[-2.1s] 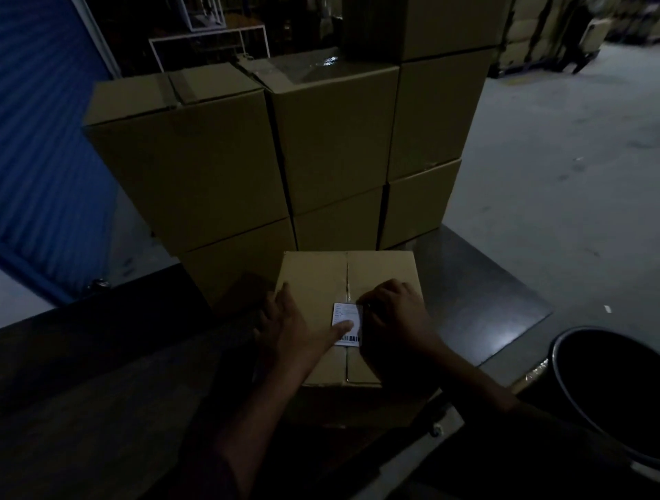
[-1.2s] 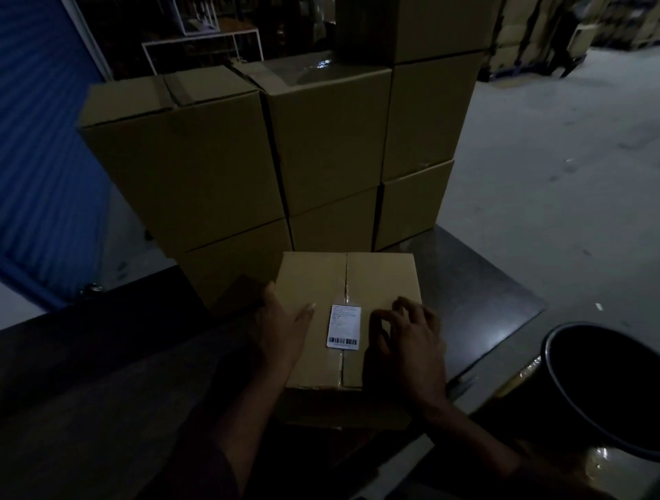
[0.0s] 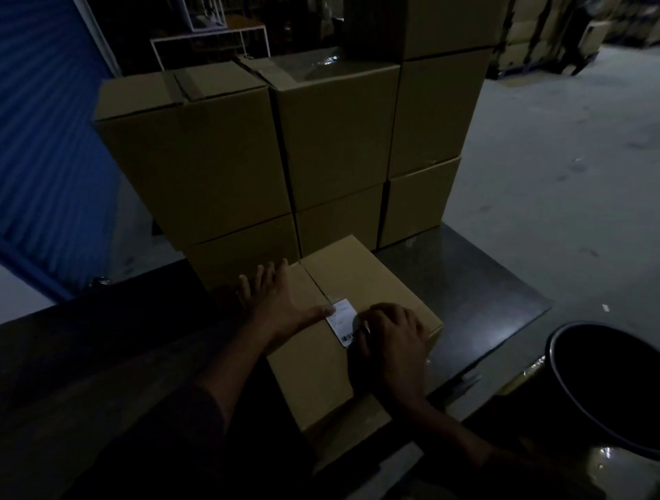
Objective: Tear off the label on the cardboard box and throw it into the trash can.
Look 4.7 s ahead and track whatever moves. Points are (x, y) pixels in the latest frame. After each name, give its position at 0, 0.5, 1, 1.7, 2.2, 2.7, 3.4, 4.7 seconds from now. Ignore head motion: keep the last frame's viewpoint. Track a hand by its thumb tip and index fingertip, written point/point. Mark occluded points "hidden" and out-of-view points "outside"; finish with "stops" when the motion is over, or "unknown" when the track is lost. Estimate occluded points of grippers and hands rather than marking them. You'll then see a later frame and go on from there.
small brown cardboard box: (345, 340) (324, 326) stops
white barcode label: (343, 322) (343, 322) (343, 322) (343, 322) (343, 322) (343, 322) (343, 322) (328, 294)
left hand: (335, 301)/(280, 252) (333, 298)/(278, 269) (337, 296)/(289, 274) (337, 296)/(289, 275) (336, 294)/(290, 275) (336, 294)/(293, 276) (337, 294)/(292, 275) (307, 290)/(294, 276)
right hand: (359, 326)/(361, 317) (363, 291)/(359, 287) (359, 306)/(366, 302) (362, 304)/(375, 297) (373, 302)/(384, 296) (377, 294)/(381, 296) (376, 284)/(378, 291) (357, 289)/(363, 297)

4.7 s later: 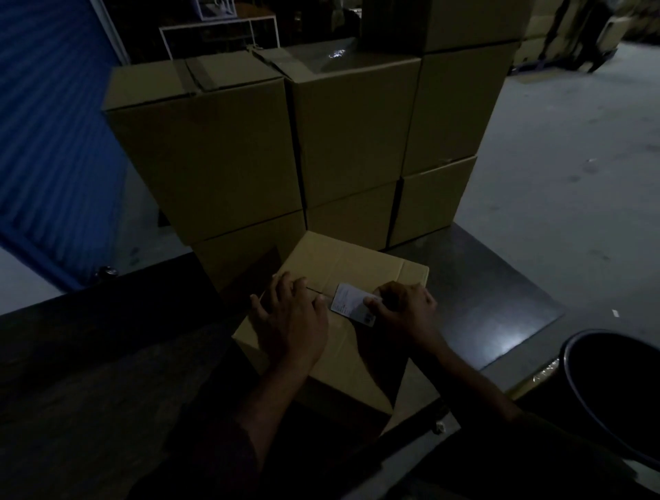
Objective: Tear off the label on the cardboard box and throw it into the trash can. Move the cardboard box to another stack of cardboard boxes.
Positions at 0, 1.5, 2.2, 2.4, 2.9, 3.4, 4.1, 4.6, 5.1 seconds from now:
small brown cardboard box: (334, 328) (334, 328) (334, 328) (334, 328) (334, 328) (333, 334) (294, 382) (290, 255) outside
white barcode label: (355, 305) (656, 390) hidden hidden hidden hidden hidden hidden hidden
left hand: (319, 290)/(305, 275) (624, 379)/(621, 355) (524, 290)/(514, 270) (438, 277)/(427, 262) (331, 319)/(324, 306) (327, 347)/(298, 340) (190, 403)/(175, 374) unknown
right hand: (370, 291)/(376, 299) (659, 390)/outside (514, 299)/(509, 297) (442, 284)/(436, 283) (344, 328)/(335, 308) (384, 282)/(395, 269) (346, 398)/(358, 316) unknown

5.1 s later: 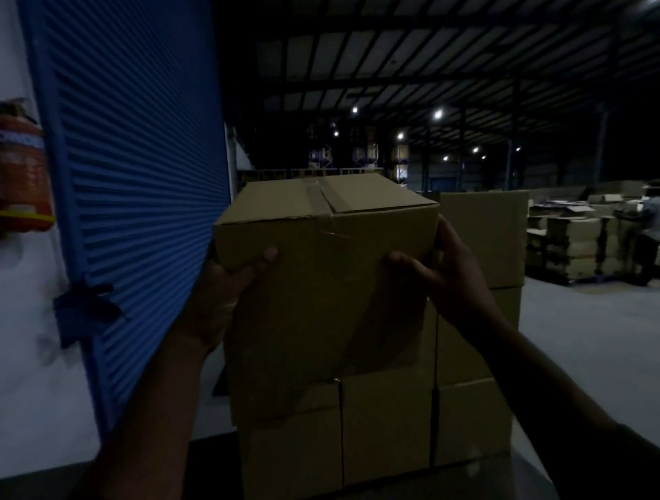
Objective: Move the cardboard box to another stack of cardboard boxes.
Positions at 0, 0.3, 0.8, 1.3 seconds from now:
small brown cardboard box: (326, 278) (383, 246) (390, 249) (389, 250)
left hand: (270, 249)/(251, 215) (352, 218)/(354, 203) (363, 217)/(351, 205) (360, 220)/(335, 211)
right hand: (394, 253)/(416, 202) (433, 230)/(444, 195) (428, 225)/(438, 196) (430, 236)/(439, 212)

